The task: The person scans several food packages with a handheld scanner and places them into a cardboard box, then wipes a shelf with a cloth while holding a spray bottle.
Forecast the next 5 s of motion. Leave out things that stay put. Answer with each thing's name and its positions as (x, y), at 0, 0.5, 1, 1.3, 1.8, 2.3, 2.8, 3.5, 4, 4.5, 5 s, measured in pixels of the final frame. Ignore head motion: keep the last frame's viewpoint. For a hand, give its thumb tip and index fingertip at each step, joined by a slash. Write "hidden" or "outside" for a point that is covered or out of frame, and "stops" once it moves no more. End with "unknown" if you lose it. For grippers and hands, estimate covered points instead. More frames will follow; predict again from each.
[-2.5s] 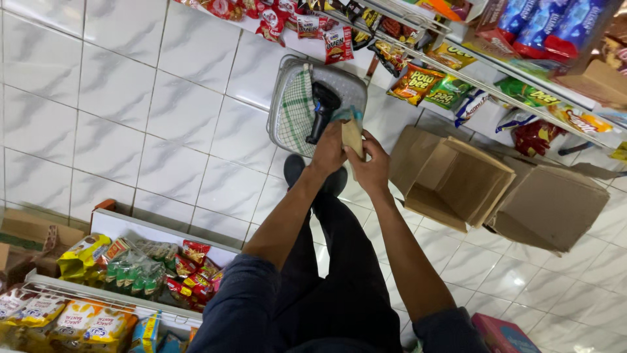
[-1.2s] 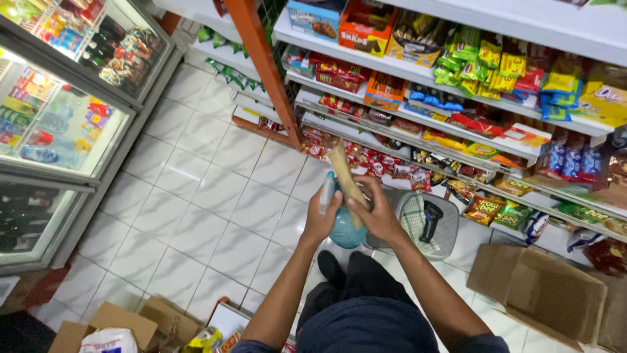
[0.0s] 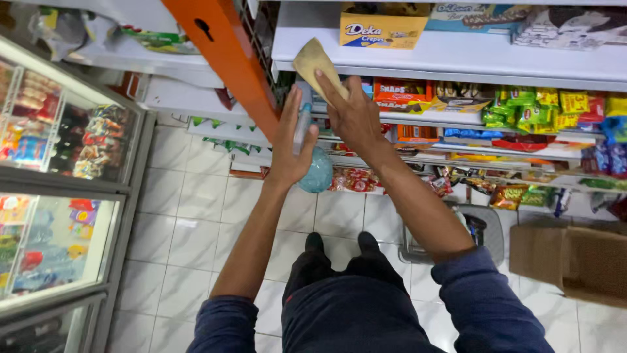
blue spray bottle: (312, 157) (298, 136) (313, 159) (320, 152) (314, 147) (310, 149) (309, 146) (368, 166) (327, 162) (306, 167) (313, 167)
beige cloth: (319, 73) (365, 69) (384, 136) (390, 123) (318, 110) (354, 113) (341, 110) (433, 144) (347, 120) (325, 134) (339, 131)
left hand: (316, 125)/(298, 91) (308, 104)/(299, 66) (320, 134)/(318, 124) (325, 136)/(321, 125) (318, 136)/(312, 121) (320, 131)/(312, 123) (315, 136)/(308, 125) (379, 160)/(373, 150) (333, 150)/(330, 142) (304, 150)/(311, 144) (321, 149)/(323, 145)
right hand: (334, 103)/(324, 71) (362, 91)/(382, 62) (384, 154)/(390, 134) (386, 138)/(388, 119) (323, 135)/(314, 117) (352, 127)/(348, 115) (348, 126)/(342, 116) (426, 151)/(430, 145) (347, 135)/(343, 125) (324, 133)/(324, 117) (343, 130)/(340, 115)

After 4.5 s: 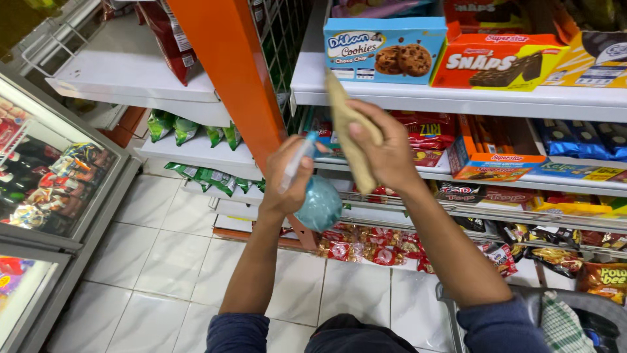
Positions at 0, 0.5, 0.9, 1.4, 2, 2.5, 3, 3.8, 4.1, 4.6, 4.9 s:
blue spray bottle: (312, 191) (327, 190) (331, 191) (321, 178) (320, 180) (354, 191) (432, 202) (409, 180) (376, 174) (336, 187) (313, 187)
beige cloth: (349, 132) (370, 133) (372, 135) (346, 93) (363, 95) (428, 130) (546, 154) (496, 110) (475, 114) (369, 108) (311, 100)
left hand: (310, 154)/(322, 150) (345, 151)/(347, 149) (348, 150)/(351, 153) (312, 164)/(321, 140) (308, 167)/(325, 146) (366, 175)/(361, 163) (457, 187)/(446, 171) (436, 162)/(421, 145) (411, 145)/(390, 131) (343, 164)/(338, 149) (306, 164)/(305, 149)
right hand: (347, 129)/(347, 102) (380, 127)/(371, 108) (379, 129)/(373, 107) (338, 134)/(339, 98) (357, 134)/(357, 104) (425, 154)/(427, 129) (522, 163)/(546, 140) (476, 138)/(492, 105) (461, 140)/(464, 110) (361, 132)/(356, 106) (319, 136)/(311, 103)

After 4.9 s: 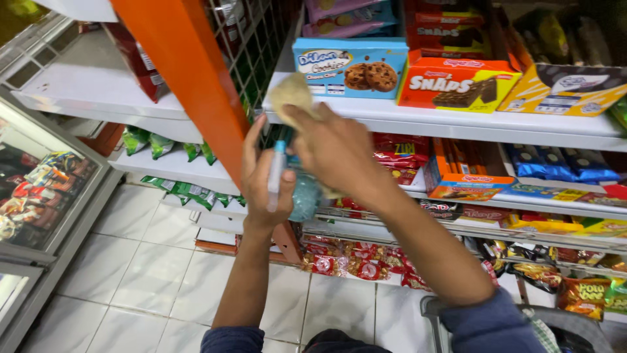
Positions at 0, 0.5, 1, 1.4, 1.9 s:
blue spray bottle: (295, 189) (296, 188) (331, 198) (378, 200) (388, 191)
beige cloth: (294, 103) (328, 109) (370, 121) (462, 147) (439, 136)
blue Dilan cookies box: (351, 51) (322, 39) (347, 54) (371, 52) (371, 52)
left hand: (287, 166)/(288, 151) (289, 168)/(294, 152) (343, 185)/(334, 164) (403, 187)/(391, 169) (407, 172)/(401, 158)
right hand: (302, 139)/(294, 106) (320, 110)/(316, 99) (373, 149)/(368, 115) (477, 165)/(468, 134) (443, 151)/(436, 120)

